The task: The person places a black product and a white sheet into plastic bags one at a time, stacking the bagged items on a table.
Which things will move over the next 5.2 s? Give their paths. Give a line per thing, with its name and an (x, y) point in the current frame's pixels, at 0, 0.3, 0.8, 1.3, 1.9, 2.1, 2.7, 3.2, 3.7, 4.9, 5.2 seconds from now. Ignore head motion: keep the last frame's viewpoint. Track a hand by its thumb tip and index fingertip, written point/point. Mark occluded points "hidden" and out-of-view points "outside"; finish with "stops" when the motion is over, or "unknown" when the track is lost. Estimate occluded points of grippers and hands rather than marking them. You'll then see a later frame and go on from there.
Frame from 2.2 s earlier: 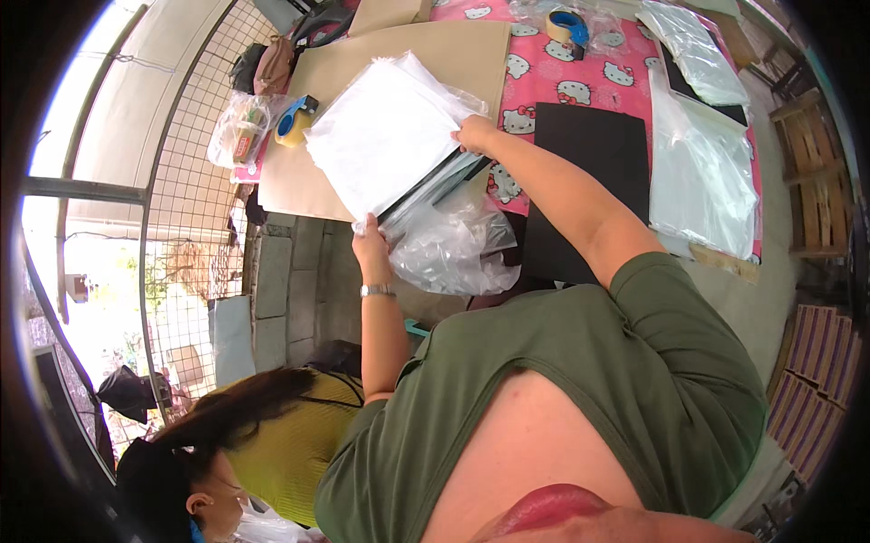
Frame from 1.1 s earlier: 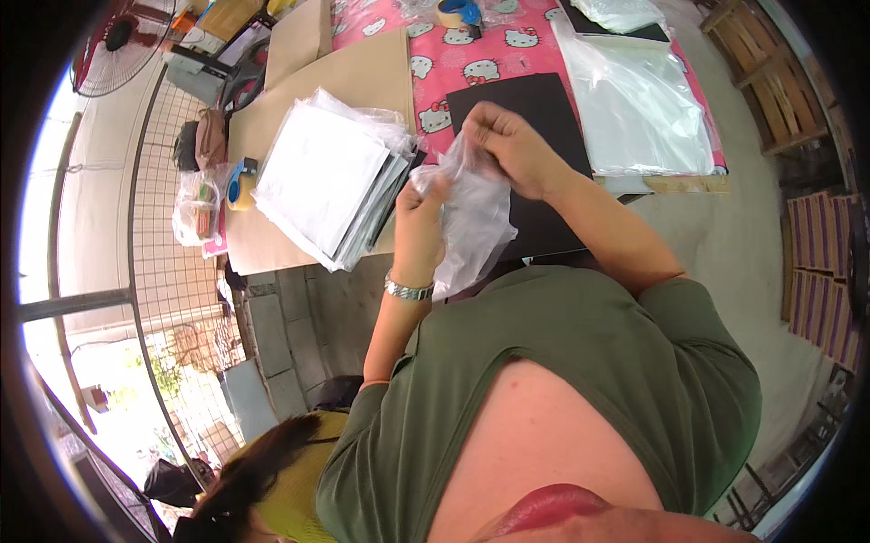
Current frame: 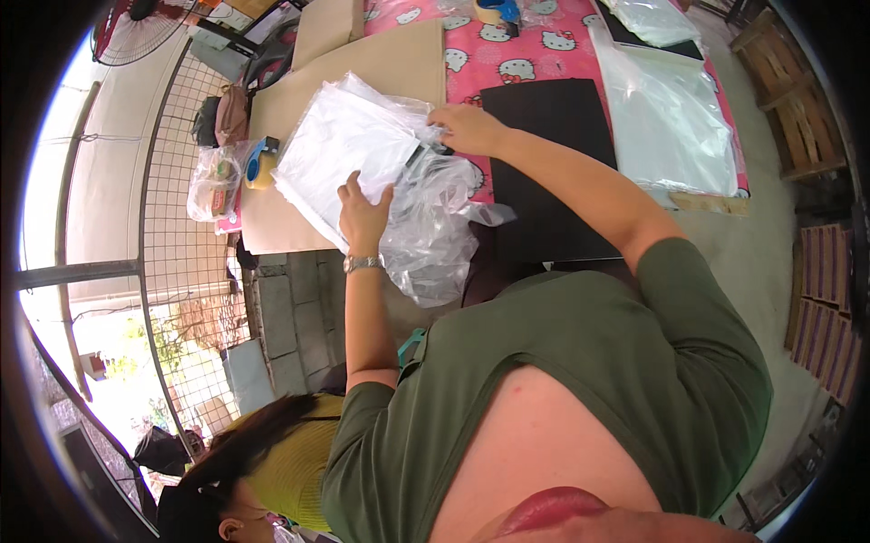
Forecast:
white sheet in clear plastic bag: (347, 152) (342, 155) (341, 159) (339, 160) (337, 172) (337, 172) (337, 172) (324, 174) (323, 188) (344, 158) (344, 158)
clear plastic bag: (432, 224) (438, 224) (443, 220) (440, 221) (454, 234) (473, 220) (478, 235) (400, 283) (373, 313) (513, 186) (546, 156)
left hand: (390, 190)/(360, 176) (397, 195)/(368, 180) (394, 189)/(368, 183) (392, 192)/(371, 190) (411, 207)/(406, 195) (445, 206)/(443, 190) (396, 223)/(404, 218) (354, 234)/(332, 236) (372, 262)/(369, 269) (418, 175)/(432, 162) (479, 205)/(485, 195)
right hand: (442, 137)/(434, 123) (410, 138)/(404, 129) (443, 151)/(436, 143) (417, 141)/(415, 135) (435, 200)/(436, 197) (448, 165)/(458, 170) (533, 189)/(536, 188) (384, 191)/(371, 183) (398, 203)/(385, 189) (577, 122)/(568, 135) (598, 85)/(581, 78)

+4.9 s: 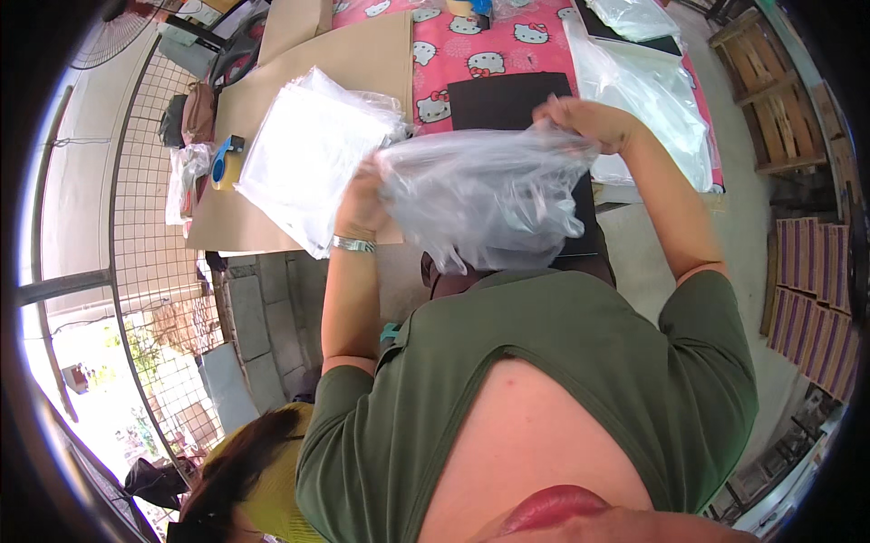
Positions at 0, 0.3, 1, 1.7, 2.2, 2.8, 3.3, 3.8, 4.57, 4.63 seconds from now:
black sheet: (506, 115) (506, 115) (527, 150) (521, 83) (544, 131) (560, 235) (506, 93) (502, 82) (507, 101) (503, 99)
clear plastic bag: (483, 183) (518, 151) (505, 96) (505, 19) (542, 129) (554, 241) (510, 91) (504, 78) (506, 97) (502, 96)
clear plastic bag: hidden hidden (501, 186) (481, 142) (477, 210) (480, 205) (482, 200) (468, 204) (462, 243) (463, 245)
left hand: (384, 171)/(399, 157) (447, 202)/(453, 190) (433, 94)/(441, 97) (360, 21)/(362, 27) (406, 126)/(417, 135) (438, 212)/(429, 186) (413, 111)/(406, 114) (407, 102)/(403, 110) (442, 158)/(433, 152) (451, 167)/(442, 160)
right hand: (552, 118)/(542, 131) (576, 80)/(558, 73) (570, 81)/(565, 74) (630, 6)/outside (647, 120)/(630, 116) (686, 199)/(680, 157) (688, 36)/(679, 9) outside (598, 149)/(596, 150) (591, 157)/(592, 159)

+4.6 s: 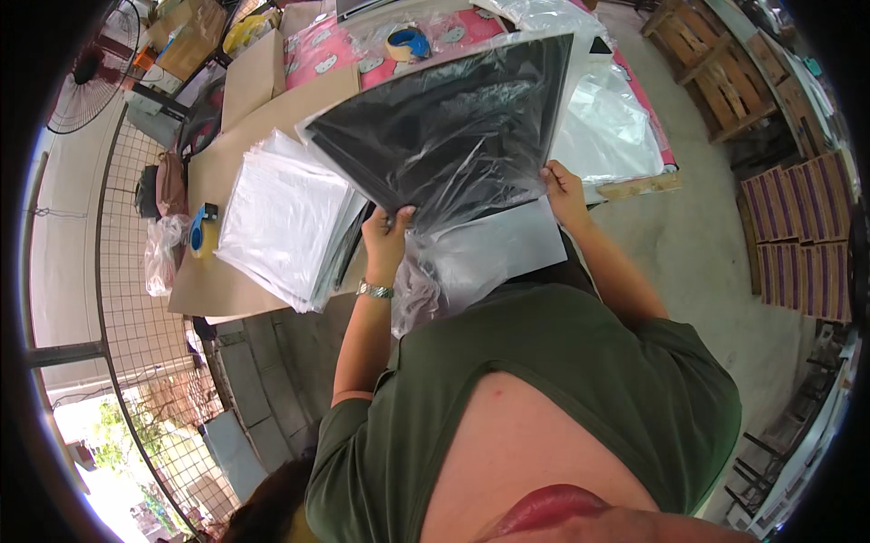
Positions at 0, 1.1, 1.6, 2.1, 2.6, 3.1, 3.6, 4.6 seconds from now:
black sheet: (449, 133) (464, 207) (362, 186) (283, 227) (280, 214) (280, 217) (285, 222) (282, 227)
clear plastic bag: (449, 130) (463, 201) (359, 181) (278, 224) (276, 212) (276, 215) (282, 221) (280, 226)
clear plastic bag: (438, 276) (470, 308) (416, 308) (357, 338) (347, 328) (349, 346) (295, 373) (437, 236)
left hand: (413, 205)/(405, 201) (397, 292)/(392, 291) (318, 296)/(319, 302) (299, 297)/(286, 299) (277, 294)/(272, 296) (289, 293)/(278, 295) (319, 296)/(301, 291) (411, 206)/(408, 196)
right hand: (541, 170)/(542, 171) (558, 259)/(566, 266) (472, 238)/(495, 235) (341, 188)/(350, 182) (333, 173)/(339, 170) (343, 182)/(349, 178) (346, 172)/(346, 168) (418, 154)/(418, 164)

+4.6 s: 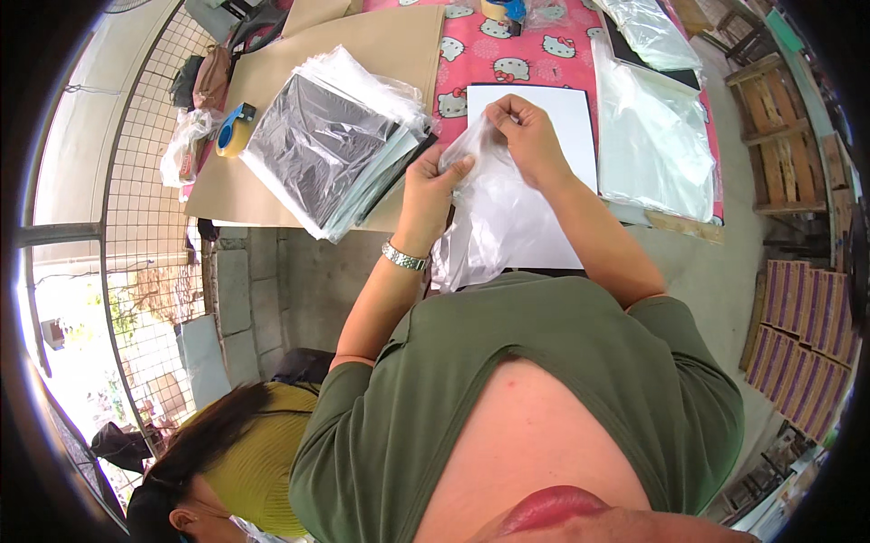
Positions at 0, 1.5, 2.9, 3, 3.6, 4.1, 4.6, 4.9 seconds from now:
clear plastic bag: (483, 204) (527, 138) (541, 99) (532, 94) outside (551, 65) (550, 107) (541, 130)
white sheet: (551, 183) (551, 183) (530, 186) (525, 183) (504, 83) (521, 124) (544, 113) (536, 135)
left hand: (466, 165)/(465, 154) (440, 121)/(457, 119) (484, 89)/(485, 95) (476, 90)/(477, 96) outside (425, 31)/(442, 38) (449, 165)/(456, 163) (444, 222)/(451, 223)
right hand: (490, 115)/(487, 126) (615, 104)/(604, 97) (596, 94)/(600, 99) (587, 88)/(590, 94) outside (688, 91)/(668, 73) (610, 178)/(605, 165) (598, 225)/(593, 211)

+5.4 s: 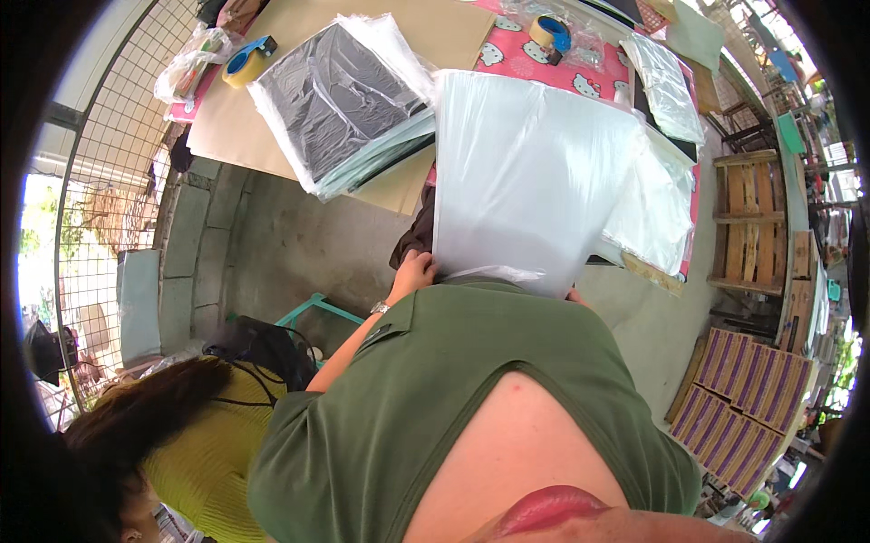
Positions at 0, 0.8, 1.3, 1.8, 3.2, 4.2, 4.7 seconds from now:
clear plastic bag: (527, 179) (327, 88) (336, 102) stops
white sheet: (525, 183) (328, 92) (338, 104) stops
clear plastic bag: hidden hidden hidden (643, 194) (643, 194) (648, 191) (566, 225)
left hand: (435, 267)/(429, 260) (296, 167)/(300, 179) (304, 176)/(307, 186) (308, 170)/(298, 175) (459, 178)/(455, 176) (544, 205)/(544, 200) (558, 214)/(561, 210)
right hand: (553, 298)/(552, 293) (408, 93)/(407, 96) (432, 102)/(436, 102) (656, 204)/(674, 208) (638, 204)/(646, 196) (650, 212)/(661, 202) (595, 196)/(592, 180)

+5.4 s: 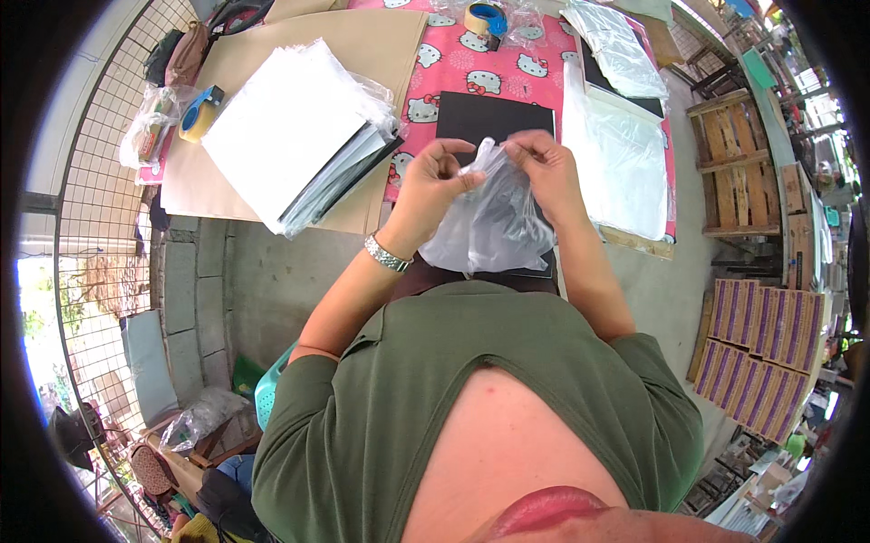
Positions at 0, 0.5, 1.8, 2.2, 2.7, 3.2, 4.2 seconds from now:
black sheet: (492, 129) (492, 129) (497, 189) (498, 193) (500, 120) (522, 129) (428, 95)
clear plastic bag: (489, 214) (487, 222) (500, 121) (513, 112) (547, 55) (525, 126) (417, 93)
left hand: (478, 175)/(473, 156) (429, 176)/(435, 188) (437, 102)/(438, 108) (450, 91)/(447, 97) (419, 3)/(415, 20) (413, 148)/(415, 149) (392, 212)/(385, 196)
right hand: (512, 144)/(508, 144) (573, 200)/(556, 196) (554, 118)/(556, 105) (556, 120)/(562, 123) (654, 61)/(637, 46) (579, 181)/(569, 168) (503, 215)/(506, 204)

